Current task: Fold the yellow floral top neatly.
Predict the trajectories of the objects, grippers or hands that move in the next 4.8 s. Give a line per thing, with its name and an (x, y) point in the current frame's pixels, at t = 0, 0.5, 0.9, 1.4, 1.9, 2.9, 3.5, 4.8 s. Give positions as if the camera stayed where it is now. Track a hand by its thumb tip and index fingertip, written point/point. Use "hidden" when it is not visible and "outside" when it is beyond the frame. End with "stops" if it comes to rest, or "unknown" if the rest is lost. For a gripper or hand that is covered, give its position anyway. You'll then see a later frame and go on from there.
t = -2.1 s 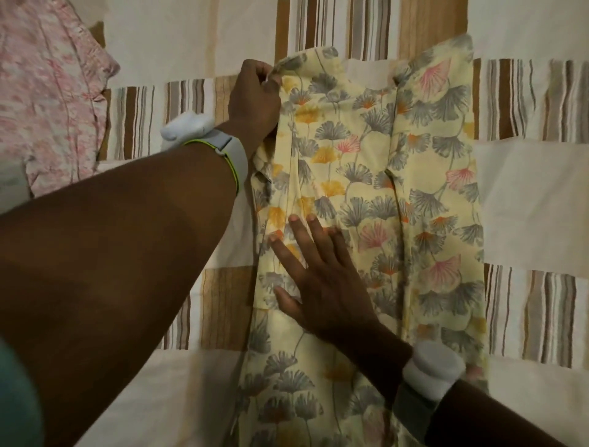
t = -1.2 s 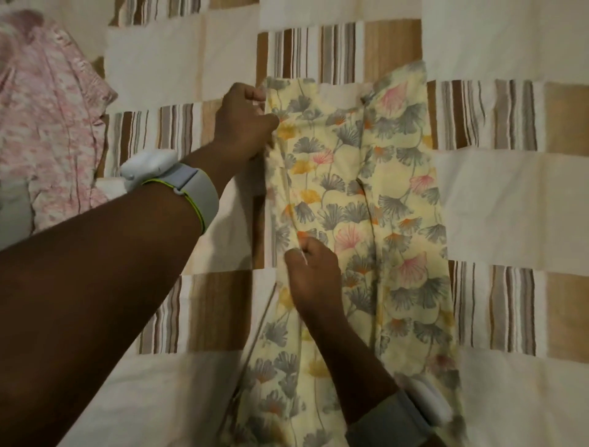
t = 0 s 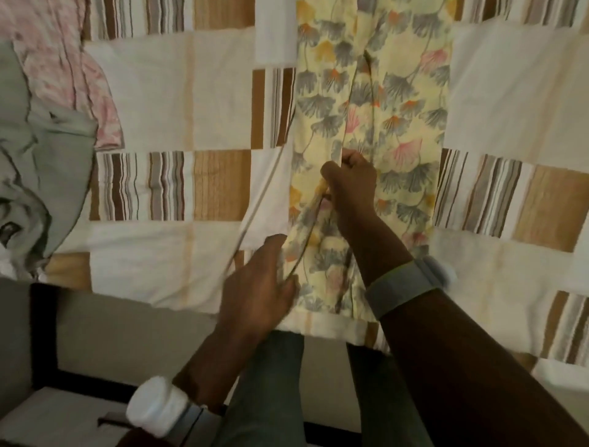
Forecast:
yellow floral top: (364, 129) (366, 135) (367, 142) (366, 144) (361, 153) (367, 85) (372, 80) (365, 153)
left hand: (298, 272)/(286, 239) (307, 261)/(315, 255) (348, 161)/(349, 116) (352, 162)/(349, 115) (279, 295)/(295, 275) (330, 93)/(326, 90) (320, 91)/(324, 93) (302, 258)/(307, 246)
right hand: (325, 172)/(323, 161) (323, 175)/(330, 163) (327, 200)/(332, 196) (324, 314)/(323, 322) (415, 310)/(402, 270) (410, 84)/(407, 90) (435, 87)/(427, 96) (423, 251)/(411, 229)

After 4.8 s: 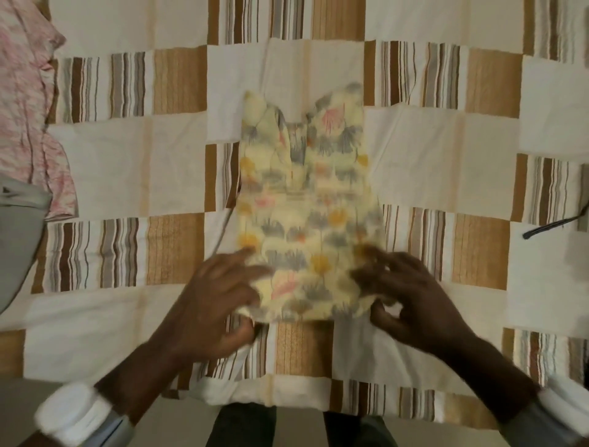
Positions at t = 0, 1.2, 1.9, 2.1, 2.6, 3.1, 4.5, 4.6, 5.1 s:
yellow floral top: (306, 214) (316, 269) (316, 270) (316, 270) (315, 269) (406, 257) (483, 166) (460, 167) (471, 150)
left hand: (252, 319)/(258, 306) (262, 281)/(239, 259) (313, 280)/(307, 239) (310, 289)/(300, 244) (268, 323)/(275, 285) (366, 194)/(355, 201) (540, 220)/(522, 227) unknown
right hand: (367, 302)/(355, 281) (381, 278)/(390, 262) (316, 273)/(327, 233) (327, 269)/(337, 228) (354, 321)/(353, 280) (494, 226)/(456, 226) (505, 99)/(477, 97) (456, 124)/(428, 111) (523, 177)/(503, 194)

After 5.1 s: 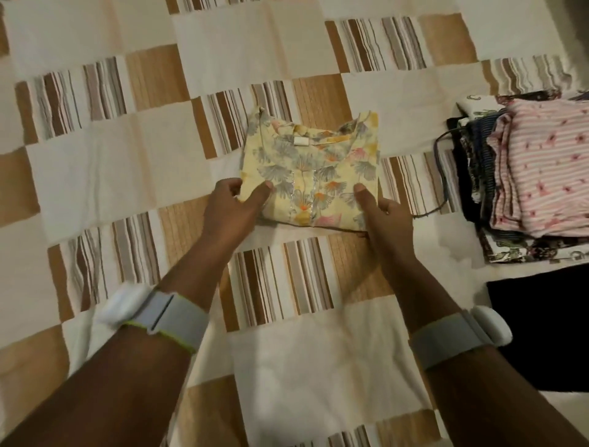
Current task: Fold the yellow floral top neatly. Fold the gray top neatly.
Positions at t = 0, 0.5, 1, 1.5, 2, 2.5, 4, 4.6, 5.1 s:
yellow floral top: (311, 175) (336, 180) stops
gray short-sleeved top: outside outside outside outside outside (7, 435) hidden outside hidden
left hand: (266, 179)/(243, 177) (256, 231)/(252, 227) (7, 437)/outside outside outside unknown
right hand: (361, 188)/(359, 204) (376, 206)/(383, 181) (22, 422)/(21, 340) (49, 399)/outside (3, 438)/outside unknown

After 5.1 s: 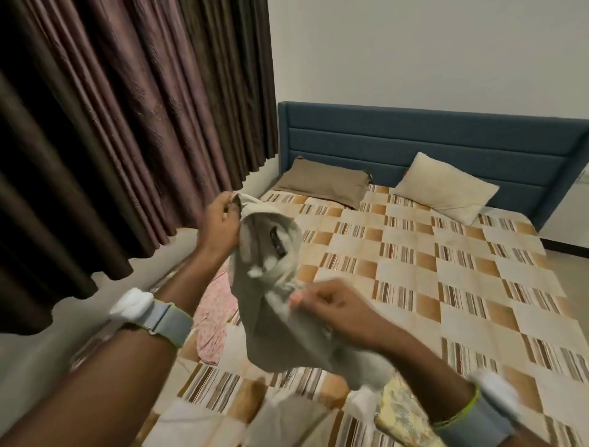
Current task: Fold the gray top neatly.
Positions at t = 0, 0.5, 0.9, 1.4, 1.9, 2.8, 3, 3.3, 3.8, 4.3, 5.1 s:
gray short-sleeved top: (281, 309) (271, 296) (328, 321) (303, 317) (292, 317) outside (268, 422) (288, 379) (298, 376) (291, 371) (299, 398)
left hand: (240, 202)/(248, 208) (292, 218)/(300, 215) (288, 304)/(278, 271) (237, 221)/(243, 233) (222, 252)/(217, 263) outside (237, 383)/(240, 381) (261, 332)/(263, 328) (271, 307)/(258, 299) (261, 423)/(242, 401) (233, 446)/(222, 442)
right hand: (289, 293)/(294, 323) (268, 248)/(267, 208) (295, 208)/(297, 212) (378, 260)/(383, 256) (365, 304)/(372, 311) outside (330, 415)/(333, 420) (340, 346)/(345, 345) (351, 332)/(368, 322) (293, 405)/(329, 400) outside

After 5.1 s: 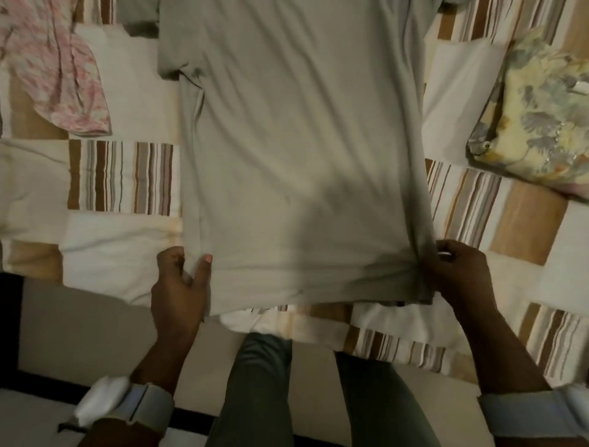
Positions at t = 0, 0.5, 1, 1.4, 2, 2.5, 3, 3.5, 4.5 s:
gray short-sleeved top: (304, 147) (291, 125) (331, 129) (325, 128) (324, 127) (336, 119) (324, 139) (307, 142) (277, 131)
left hand: (209, 257)/(188, 254) (367, 205)/(364, 167) (378, 24)/outside (378, 23)/outside (384, 33)/outside (383, 47)/outside (377, 308)/(380, 259) (346, 293)/(346, 283) (116, 57)/(114, 60)
right hand: (421, 253)/(425, 246) (410, 261)/(416, 265) (498, 12)/(483, 21) outside outside (421, 179)/(441, 159) (423, 276)/(427, 286) (392, 266)/(394, 255) (135, 64)/(171, 25)

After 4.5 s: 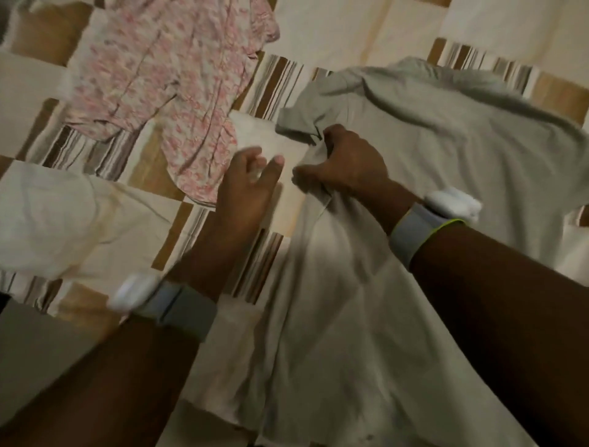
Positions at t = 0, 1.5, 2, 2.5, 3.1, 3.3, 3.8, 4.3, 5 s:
gray short-sleeved top: (396, 258) (363, 219) (388, 230) (411, 222) (511, 297) (511, 297) (490, 318) (501, 261) (442, 262)
left hand: (281, 161)/(266, 155) (320, 139)/(316, 110) (327, 159)/(311, 117) (520, 214)/(513, 161) (506, 259)/(502, 222) outside/(435, 405) outside/(372, 442) (544, 300)/(540, 289) outside/(582, 160)
right hand: (289, 167)/(322, 140) (349, 60)/(355, 45) (530, 95)/(560, 82) outside (514, 331)/(516, 313) outside/(445, 429) outside (522, 367)/(528, 358) (524, 308)/(525, 326)

